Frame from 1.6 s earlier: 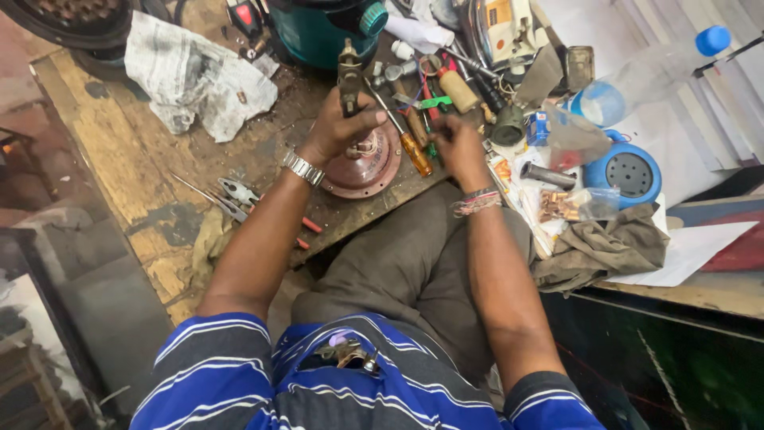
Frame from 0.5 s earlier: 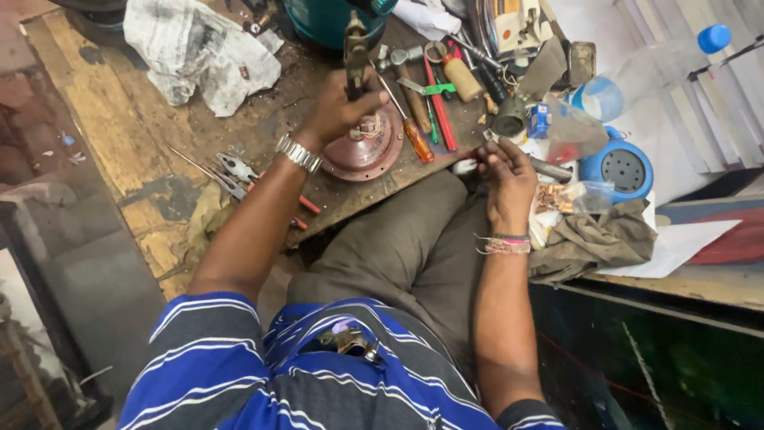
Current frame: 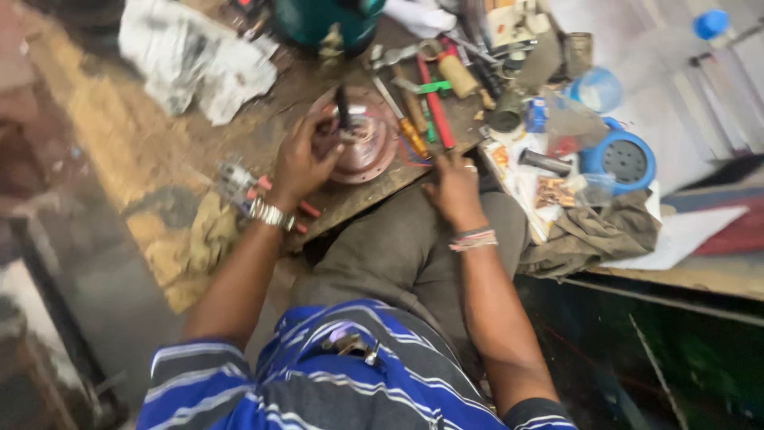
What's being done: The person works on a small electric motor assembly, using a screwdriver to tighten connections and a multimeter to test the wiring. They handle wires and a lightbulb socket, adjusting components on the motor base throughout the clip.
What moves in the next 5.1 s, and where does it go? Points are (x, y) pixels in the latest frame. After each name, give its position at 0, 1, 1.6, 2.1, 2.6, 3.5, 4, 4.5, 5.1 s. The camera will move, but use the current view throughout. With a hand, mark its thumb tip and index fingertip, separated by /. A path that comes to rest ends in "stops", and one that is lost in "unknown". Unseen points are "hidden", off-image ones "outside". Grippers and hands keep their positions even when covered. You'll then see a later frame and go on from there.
reddish-brown fan motor with upright rod: (356, 135) (370, 152) (366, 152) (351, 154) (361, 157) (357, 156) (358, 142) (364, 148) (363, 135)
white bulb socket with red and blue wires: (420, 162) outside (428, 66) (390, 76) (426, 116) (419, 122) (408, 114) (410, 117) (329, 134)
left hand: (341, 150)/(328, 116) (366, 121)/(361, 88) (367, 120)/(363, 93) (343, 116)/(313, 87) (399, 64)/(387, 47) (393, 103)/(367, 44) (319, 166)/(303, 140) (376, 104)/(373, 82) (380, 70)/(362, 90)
right hand: (426, 187)/(433, 154) (427, 11)/(450, 6) (417, 91)/(411, 77) (381, 104)/(388, 103) (403, 135)/(417, 105) (436, 173)/(454, 144) (433, 179)/(443, 158) (431, 172)/(437, 161) (454, 94)/(463, 71)

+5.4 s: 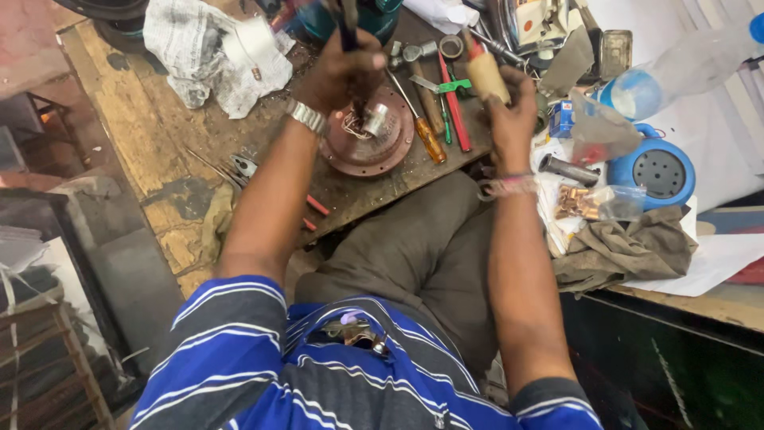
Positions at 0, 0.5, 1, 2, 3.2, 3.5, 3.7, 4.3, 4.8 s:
white bulb socket with red and blue wires: (253, 44) (374, 71) (396, 66) (402, 69) (281, 6) (406, 126) (335, 170) (280, 138) (229, 88)
small oil bottle with red cap: (485, 74) (410, 171) (393, 150) (393, 151) (488, 98) (485, 97) (479, 100) stops
left hand: (382, 64)/(356, 75) (390, 30)/(372, 53) (384, 22)/(375, 54) (383, 26)/(373, 60) (386, 104)/(378, 78) (380, 86)/(362, 78) (388, 77)/(370, 83) (389, 76)/(370, 85) (381, 65)/(362, 73)
right hand: (484, 98)/(499, 75) (414, 178)/(433, 160) (394, 159)/(416, 147) (395, 161)/(416, 150) (476, 111)/(510, 82) (466, 113)/(508, 82) (484, 115)/(531, 87) (496, 113)/(524, 93) (496, 116)/(527, 96)

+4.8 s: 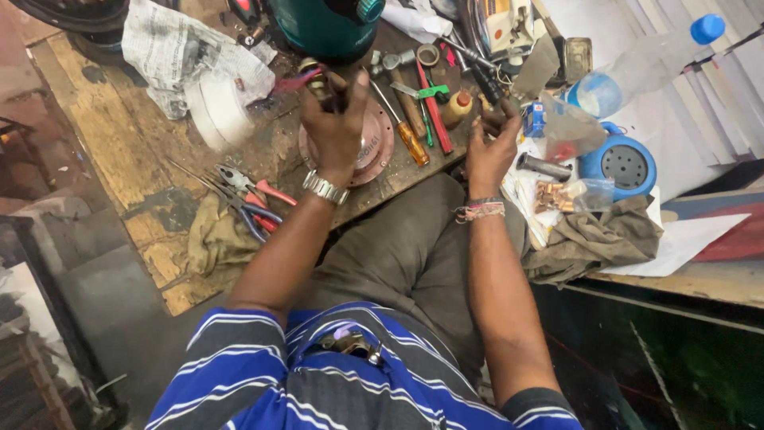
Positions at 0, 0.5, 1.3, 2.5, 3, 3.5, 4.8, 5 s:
reddish-brown fan motor with upright rod: (362, 141) (362, 145) (359, 154) (349, 146) (357, 153) (354, 152) (344, 158) (354, 151)
white bulb socket with red and blue wires: (220, 111) (340, 187) (244, 98) (415, 97) (429, 49) (422, 73) (415, 117) (339, 180)
left hand: (365, 82)/(348, 90) (368, 98)/(348, 93) (385, 114)/(360, 106) (366, 122)/(347, 112) (374, 103)/(355, 93) (370, 104)/(350, 109) (363, 117)/(348, 104) (366, 107)/(338, 97)
right hand: (475, 124)/(502, 104) (473, 125)/(503, 104) (477, 124)/(503, 105) (475, 123)/(496, 106) (472, 123)/(492, 104) (430, 139)/(435, 127) (397, 140)/(414, 144) (411, 130)/(424, 139)

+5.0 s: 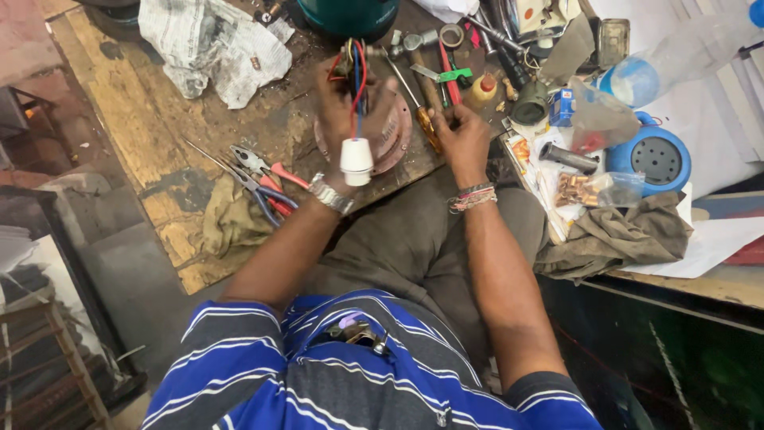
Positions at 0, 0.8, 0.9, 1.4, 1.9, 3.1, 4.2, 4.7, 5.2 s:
reddish-brown fan motor with upright rod: (372, 130) (381, 133) (377, 131) (389, 115) (388, 104) stops
white bulb socket with red and blue wires: (356, 160) (285, 5) (332, 9) (403, 16) (471, 23) (479, 17) stops
wooden-handled hammer: (425, 80) (425, 80) (443, 85) (447, 74) (445, 74) (432, 80) (445, 68) stops
red-handled combination pliers: (266, 170) (266, 170) (266, 170) (266, 170) (266, 170) (287, 176) (319, 142) stops
blue-handled needle-nose pliers: (257, 189) (257, 189) (257, 189) (257, 189) (257, 189) (276, 180) (336, 149) (353, 147) (353, 147)
thin red-handled screwdriver: (236, 176) (236, 176) (236, 176) (236, 176) (236, 176) (232, 166) (316, 155) stops
small khaki rag: (234, 216) (234, 216) (234, 216) (234, 216) (234, 216) (218, 219) (250, 206) (262, 202) (262, 202)
left hand: (390, 83)/(360, 72) (394, 80)/(374, 79) (387, 73)/(368, 85) (414, 10)/(390, 37) (424, 39)/(401, 40) (298, 213)/(268, 161) (259, 197)/(226, 167) (256, 135)/(254, 134) (295, 86)/(288, 67)
right hand: (432, 112)/(444, 123) (432, 144)/(454, 131) (433, 143)/(454, 131) (448, 127)/(470, 109) (453, 117)/(468, 103) (436, 139)/(446, 125) (355, 201)/(351, 177) (403, 166)/(407, 155) (403, 163)/(406, 153)

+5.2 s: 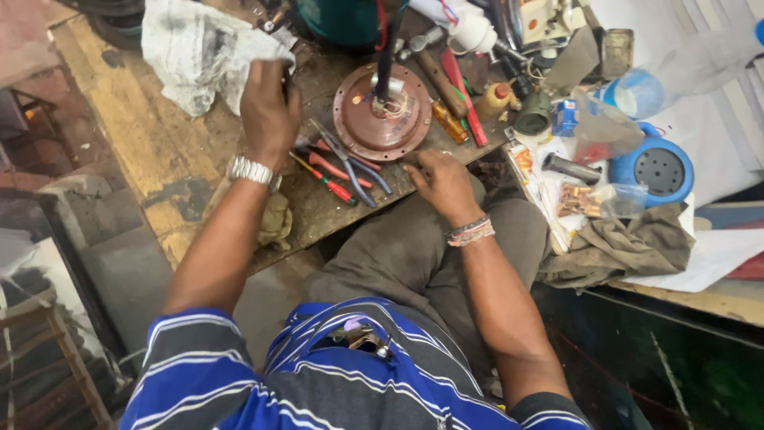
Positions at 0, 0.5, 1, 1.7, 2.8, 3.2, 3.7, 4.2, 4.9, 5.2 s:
pair of black test probes with leads: hidden hidden hidden (617, 404) (625, 365) (575, 274) (435, 193) (429, 217) (431, 221) (460, 208)
left hand: (296, 95)/(289, 76) (368, 176)/(367, 150) (424, 216)/(433, 196) (440, 225)/(451, 215) (496, 326)/(507, 317) (558, 212)/(605, 244) (444, 167)/(456, 165) (419, 189)/(437, 185) (430, 180)/(449, 169) (455, 213)/(470, 193)
right hand: (405, 171)/(409, 161) (498, 230)/(502, 220) (575, 346)/(579, 353) (623, 403)/(625, 412) (618, 367)/(616, 350) outside (529, 336)/(519, 331) (448, 283)/(449, 269) (450, 303)/(451, 275) (460, 256)/(447, 253)

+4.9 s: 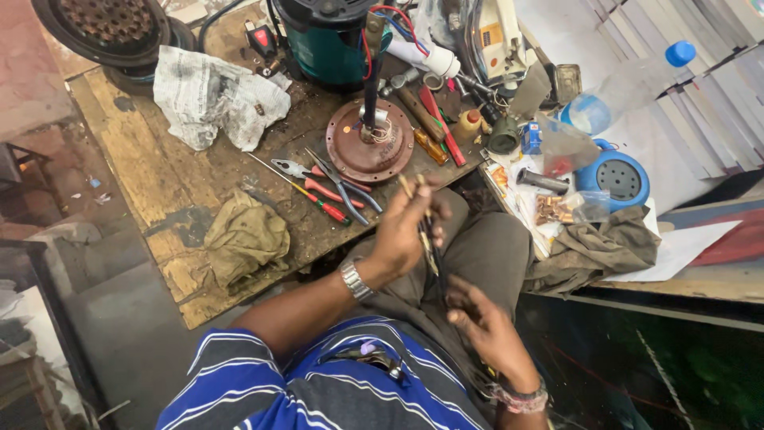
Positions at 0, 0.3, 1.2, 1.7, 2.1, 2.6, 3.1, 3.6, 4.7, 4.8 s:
white bulb socket with red and blue wires: (442, 63) (442, 63) (442, 63) (442, 63) (442, 63) (442, 63) (442, 63) (462, 45) (437, 153) (440, 149)
pair of black test probes with leads: (427, 229) (452, 216) (405, 172) (414, 182) (451, 205) (470, 205) (519, 229) (533, 196) (461, 188) (465, 174)
left hand: (425, 189)/(440, 180) (448, 218)/(459, 201) (392, 180)/(413, 182) (405, 185)/(423, 185) (444, 205)/(458, 204) (458, 226)/(471, 226) (461, 234)/(466, 217) (457, 88)/(474, 57) (419, 190)/(417, 168) (415, 195)/(422, 173)
right hand: (451, 308)/(449, 283) (456, 262)/(444, 261) outside outside unknown

